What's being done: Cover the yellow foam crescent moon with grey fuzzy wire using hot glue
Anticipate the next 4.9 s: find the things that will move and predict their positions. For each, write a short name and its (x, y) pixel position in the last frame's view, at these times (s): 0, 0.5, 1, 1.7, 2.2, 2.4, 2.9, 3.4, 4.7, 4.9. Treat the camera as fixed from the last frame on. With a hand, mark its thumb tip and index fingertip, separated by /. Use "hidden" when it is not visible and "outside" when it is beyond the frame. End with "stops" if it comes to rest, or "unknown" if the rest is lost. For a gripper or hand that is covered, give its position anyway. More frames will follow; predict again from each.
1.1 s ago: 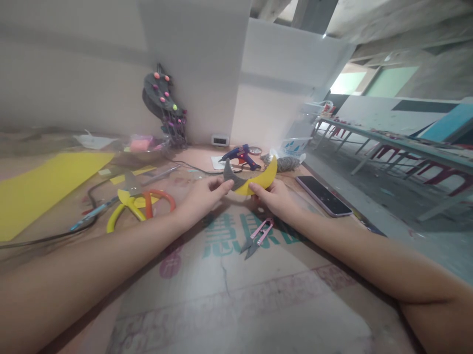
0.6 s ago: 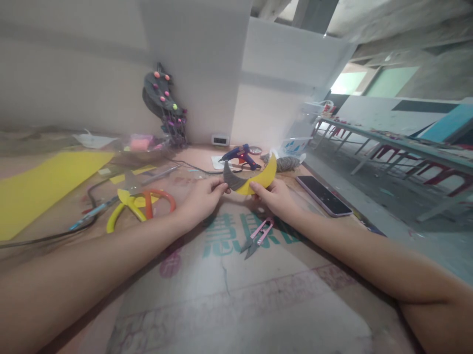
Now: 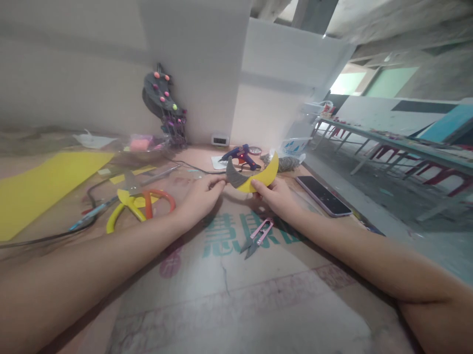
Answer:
yellow and grey foam crescent moon: (251, 184) (251, 184) (252, 184) (250, 185) (249, 188) (245, 183) (243, 182) (243, 193) (245, 201) (245, 202)
pink thread snips: (257, 237) (257, 237) (257, 237) (257, 237) (257, 237) (257, 237) (248, 228) (252, 197) stops
left hand: (225, 183)/(231, 181) (228, 186)/(230, 183) (223, 181)/(228, 180) (230, 187)/(235, 191) (231, 181)/(229, 189) (228, 177)/(224, 188) (227, 177)/(225, 188) (231, 183)/(229, 193) (236, 187)/(226, 198) (236, 187)/(227, 198)
right hand: (251, 180)/(254, 192) (250, 181)/(253, 192) (250, 180)/(253, 192) (250, 181)/(253, 191) (249, 182)/(252, 193) (250, 186)/(259, 198) (250, 230)/(249, 229) (251, 199)/(244, 186) (252, 198)/(247, 193) (252, 197)/(247, 193)

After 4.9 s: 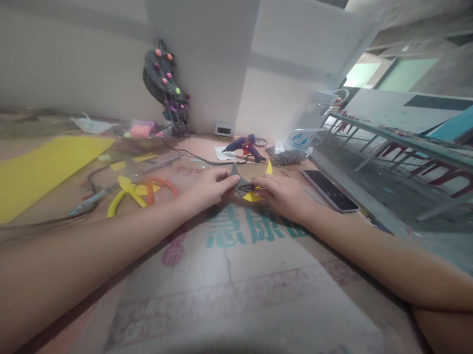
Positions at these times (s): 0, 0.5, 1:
yellow and grey foam crescent moon: (251, 194) (252, 182) (251, 174)
pink thread snips: (255, 189) (250, 207) (253, 214)
left hand: (241, 178)/(231, 189) (236, 171)/(231, 182) (232, 167)/(226, 180)
right hand: (257, 189)/(252, 185) (251, 212)/(247, 202) (258, 185)/(261, 191)

